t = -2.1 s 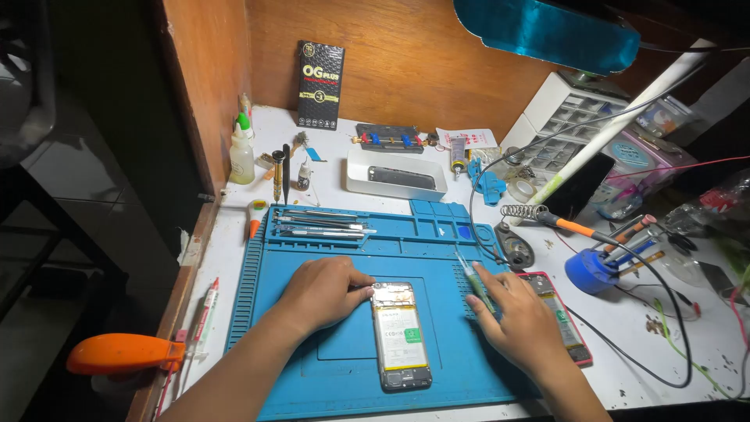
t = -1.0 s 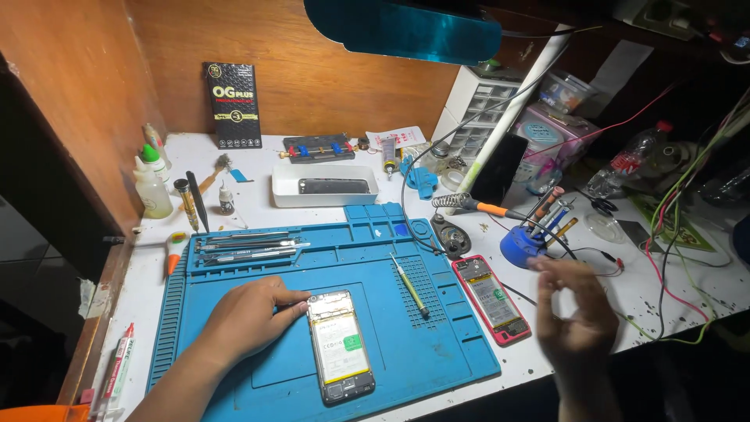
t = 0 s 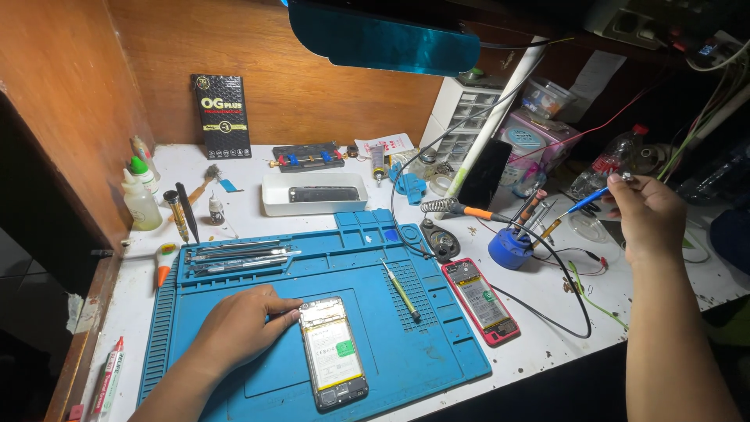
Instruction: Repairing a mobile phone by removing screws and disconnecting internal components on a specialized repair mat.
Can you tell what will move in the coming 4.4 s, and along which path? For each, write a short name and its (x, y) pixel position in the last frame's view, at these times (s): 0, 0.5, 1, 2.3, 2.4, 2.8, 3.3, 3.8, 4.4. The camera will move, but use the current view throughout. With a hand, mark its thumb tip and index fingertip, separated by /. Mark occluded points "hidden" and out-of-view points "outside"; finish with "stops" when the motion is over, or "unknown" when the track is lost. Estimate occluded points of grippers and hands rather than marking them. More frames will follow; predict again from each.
blue precision screwdriver: (588, 199) (590, 202) (390, 295) (346, 305) (343, 306) (340, 307) (339, 311) (336, 311) (342, 310)
right hand: (615, 178)/(612, 182) (618, 176)/(618, 182) (407, 287)/(397, 280) (346, 299)/(365, 296) (347, 297)/(366, 298) (349, 302)/(369, 301) (355, 297)/(367, 292) (355, 290)/(349, 298) (355, 303)/(374, 296)

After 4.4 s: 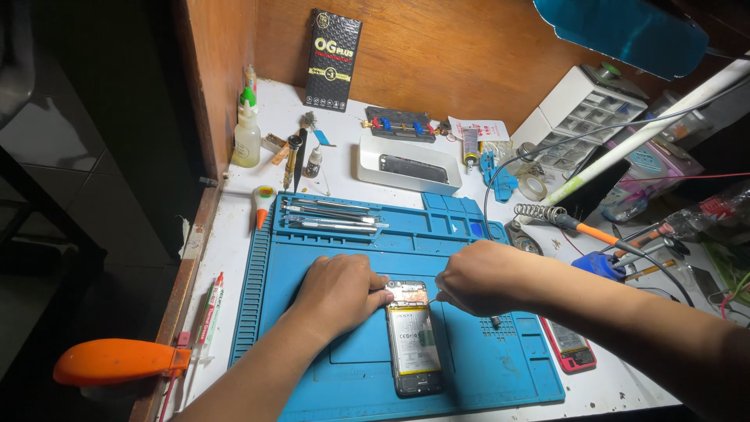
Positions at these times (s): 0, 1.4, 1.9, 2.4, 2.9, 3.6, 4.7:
green precision screwdriver: (495, 320) (495, 320) (480, 282) (484, 280) (441, 281) (429, 285) hidden
blue precision screwdriver: (434, 300) (469, 265) (478, 314) stops
left hand: (387, 293)/(389, 282) (386, 294)/(387, 282) (406, 354)/(386, 285) (403, 358)/(387, 285) (402, 358)/(385, 287) (406, 356)/(385, 286) (403, 346)/(382, 290)
right hand: (445, 296)/(466, 294) (488, 277)/(474, 266) (485, 312)/(488, 284) (501, 293)/(484, 279) (445, 279)/(444, 282) (424, 290)/(437, 288) (414, 295)/(440, 288)

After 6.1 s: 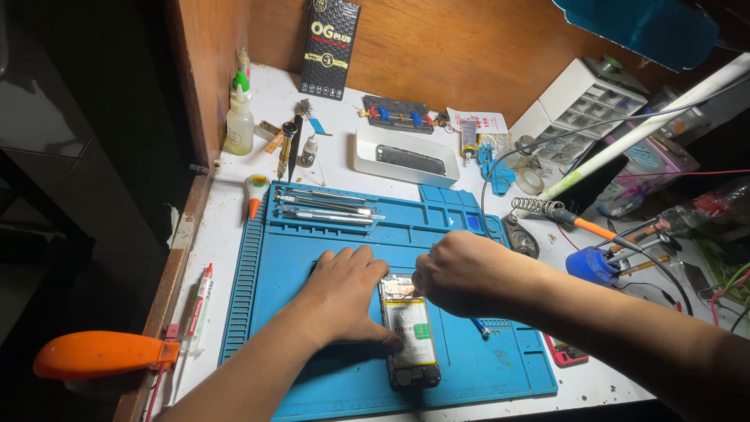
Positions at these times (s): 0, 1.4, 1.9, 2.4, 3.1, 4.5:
left hand: (399, 344)/(382, 276) (436, 286)/(442, 275) (389, 273)/(384, 270) (382, 273)/(383, 268) (385, 282)/(384, 272) (383, 281)/(383, 272)
right hand: (437, 279)/(447, 275) (440, 245)/(447, 242) (439, 257)/(424, 243) (433, 273)/(445, 230) (429, 271)/(435, 234) (429, 280)/(432, 242)

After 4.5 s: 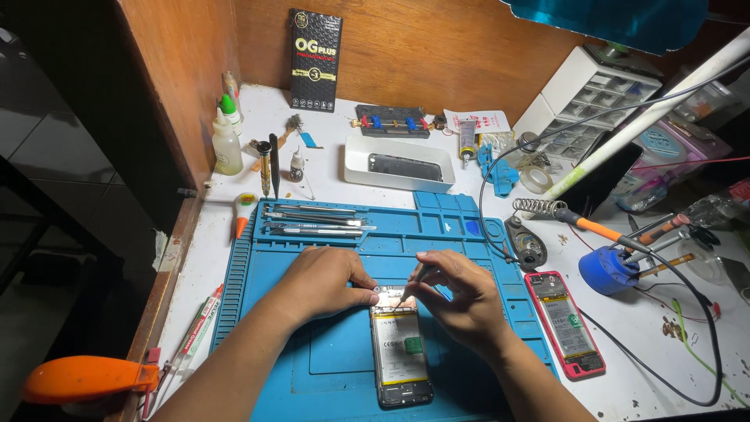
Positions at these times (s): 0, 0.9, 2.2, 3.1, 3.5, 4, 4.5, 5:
green precision screwdriver: (412, 285) (415, 284) (416, 287) (462, 262) (457, 277) (464, 277) stops
left hand: (373, 295)/(373, 286) (377, 299)/(377, 287) (377, 299)/(377, 287) (371, 297)/(373, 286) (383, 310)/(380, 305) (390, 303)/(387, 312) (386, 270)/(386, 263) (377, 239)/(377, 234)
right hand: (416, 293)/(413, 255) (420, 289)/(422, 258) (424, 292)/(428, 260) (460, 269)/(450, 239) (464, 282)/(456, 266) (472, 281)/(463, 270) (476, 284)/(468, 273) (477, 285)/(467, 274)

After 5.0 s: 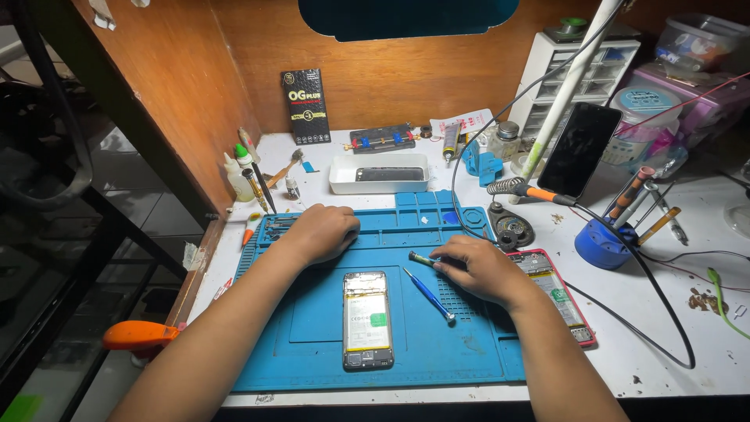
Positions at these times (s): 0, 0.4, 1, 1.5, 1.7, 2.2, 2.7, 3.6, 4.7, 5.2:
green precision screwdriver: (429, 261) (427, 260) (380, 252) (352, 257) (352, 259) (352, 262) (343, 257) (337, 267) (343, 263) (336, 268)
left hand: (350, 234)/(353, 230) (337, 259)/(343, 258) (337, 285)/(346, 276) (345, 288)/(355, 275) (344, 287)/(354, 274) (344, 288)/(354, 274) (343, 287)/(353, 273) (337, 287)/(349, 279) stops
right hand: (437, 263)/(430, 255) (437, 262)/(428, 248) (388, 254)/(379, 213) (361, 265)/(349, 231) (361, 265)/(350, 232) (363, 269)/(349, 238) (336, 268)/(329, 238) (342, 270)/(318, 239) (352, 260)/(328, 226) (342, 260)/(317, 237)

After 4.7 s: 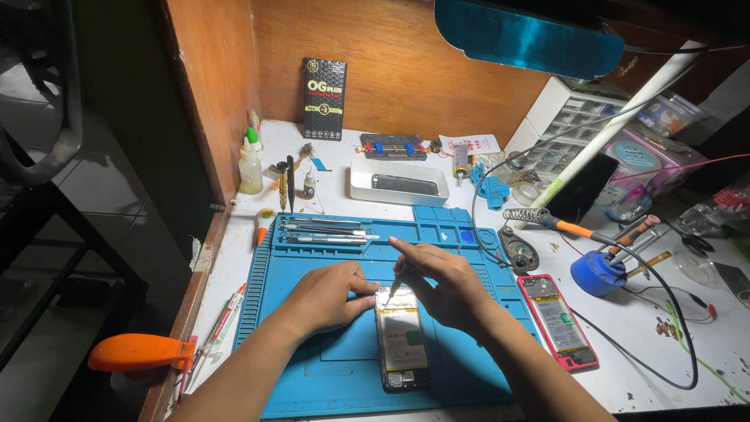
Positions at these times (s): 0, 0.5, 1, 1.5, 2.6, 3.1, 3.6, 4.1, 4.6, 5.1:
right hand: (402, 276)/(388, 239) (396, 275)/(377, 250) (392, 282)/(379, 247) (398, 278)/(381, 236) (401, 286)/(399, 240) (405, 287)/(399, 252) (401, 280)/(389, 251) (395, 290)/(393, 255) (406, 277)/(400, 250) (407, 280)/(396, 249)

